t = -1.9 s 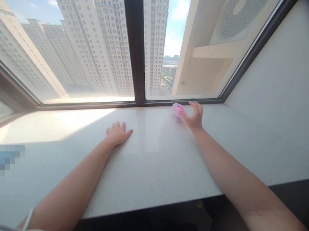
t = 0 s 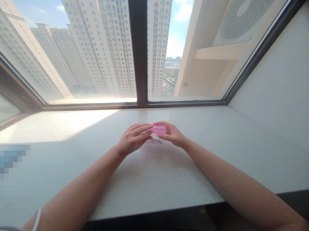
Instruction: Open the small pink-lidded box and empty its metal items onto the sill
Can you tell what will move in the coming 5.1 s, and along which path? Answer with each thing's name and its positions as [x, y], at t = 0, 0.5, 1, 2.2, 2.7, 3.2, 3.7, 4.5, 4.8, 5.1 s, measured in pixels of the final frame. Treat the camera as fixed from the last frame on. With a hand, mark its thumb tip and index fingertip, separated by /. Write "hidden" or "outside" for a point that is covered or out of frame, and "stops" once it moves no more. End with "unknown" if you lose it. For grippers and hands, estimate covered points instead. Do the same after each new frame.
clear plastic box with pink handle: [155, 133] [155, 136] [154, 137] [147, 144] [150, 138] [149, 138] [149, 140] [153, 136] stops
pink oval tray lid: [157, 130] [157, 132] [156, 134] [147, 139] [149, 133] [149, 133] [148, 132] [109, 120] [102, 119] [103, 118]
small metal ring: hidden hidden hidden [154, 136] [157, 132] [156, 133] [155, 134] [117, 119] [108, 117] [108, 118]
left hand: [150, 138]/[155, 133] [149, 139]/[155, 136] [148, 140]/[153, 138] [135, 123]/[136, 127] [139, 127]/[132, 133] [136, 130]/[133, 135] [136, 127]/[135, 131] [99, 120]/[100, 122] [95, 120]/[95, 122] [96, 121]/[95, 121]
right hand: [158, 137]/[154, 126] [154, 144]/[153, 129] [153, 145]/[151, 130] [155, 151]/[156, 119] [155, 146]/[156, 117] [154, 147]/[154, 118] [154, 149]/[153, 120] [156, 146]/[156, 119] stops

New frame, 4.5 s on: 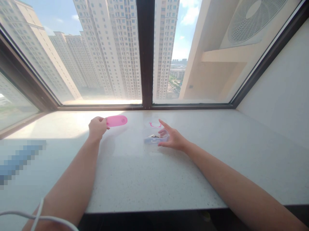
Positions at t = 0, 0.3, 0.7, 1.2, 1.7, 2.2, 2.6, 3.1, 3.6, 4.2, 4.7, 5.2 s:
clear plastic box with pink handle: [156, 137] [156, 138] [156, 138] [156, 137] [156, 137] [155, 137] [156, 137] [156, 137] [151, 135] [120, 120] [119, 123] [119, 118]
pink oval tray lid: [116, 121] [109, 119] [110, 118] [108, 112] [119, 136] [115, 133] [116, 142] [112, 142] stops
bunch of metal clips: [155, 136] [155, 136] [155, 136] [155, 136] [155, 136] [155, 136] [155, 136] [155, 136] [151, 135] [121, 121] [119, 126] [124, 125]
small dark metal piece: hidden hidden hidden hidden hidden hidden hidden hidden hidden [117, 120] [116, 130] [115, 132]
small metal ring: [123, 120] [115, 117] [115, 118] stops
left hand: [107, 120]/[107, 122] [103, 120]/[103, 122] [104, 121]/[103, 121] [101, 116]/[101, 116] [109, 135]/[111, 134] [105, 135]/[106, 136] [103, 141]/[104, 141] [98, 141]/[98, 140] [144, 145]/[145, 127] [120, 125]/[116, 113] [109, 126]/[116, 117] [115, 123]/[115, 111]
right hand: [159, 147]/[160, 120] [159, 147]/[160, 121] [159, 147]/[159, 121] [160, 147]/[160, 121] [160, 147]/[160, 121] [160, 146]/[160, 121] [160, 146]/[160, 121] [160, 146]/[160, 121] [157, 144]/[160, 118] [161, 137]/[167, 115] stops

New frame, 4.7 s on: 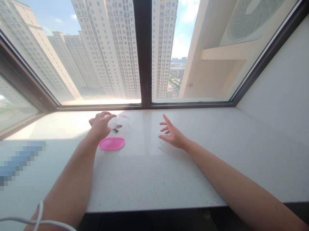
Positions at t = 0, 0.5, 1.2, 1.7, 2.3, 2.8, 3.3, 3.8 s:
clear plastic box with pink handle: [119, 123] [118, 118] [152, 129] [152, 132] [152, 131] [134, 121] [131, 118] [129, 118]
left hand: [108, 126]/[116, 117] [114, 123]/[114, 111] [148, 137]/[146, 123] [147, 137]/[139, 115] [147, 136]/[148, 123] [133, 124]/[131, 117] [132, 124]/[127, 115] [128, 119]/[124, 113]
right hand: [160, 137]/[164, 115] [161, 136]/[164, 116] [159, 136]/[160, 121] [160, 136]/[160, 124] [160, 137]/[158, 125] [161, 133]/[162, 123] stops

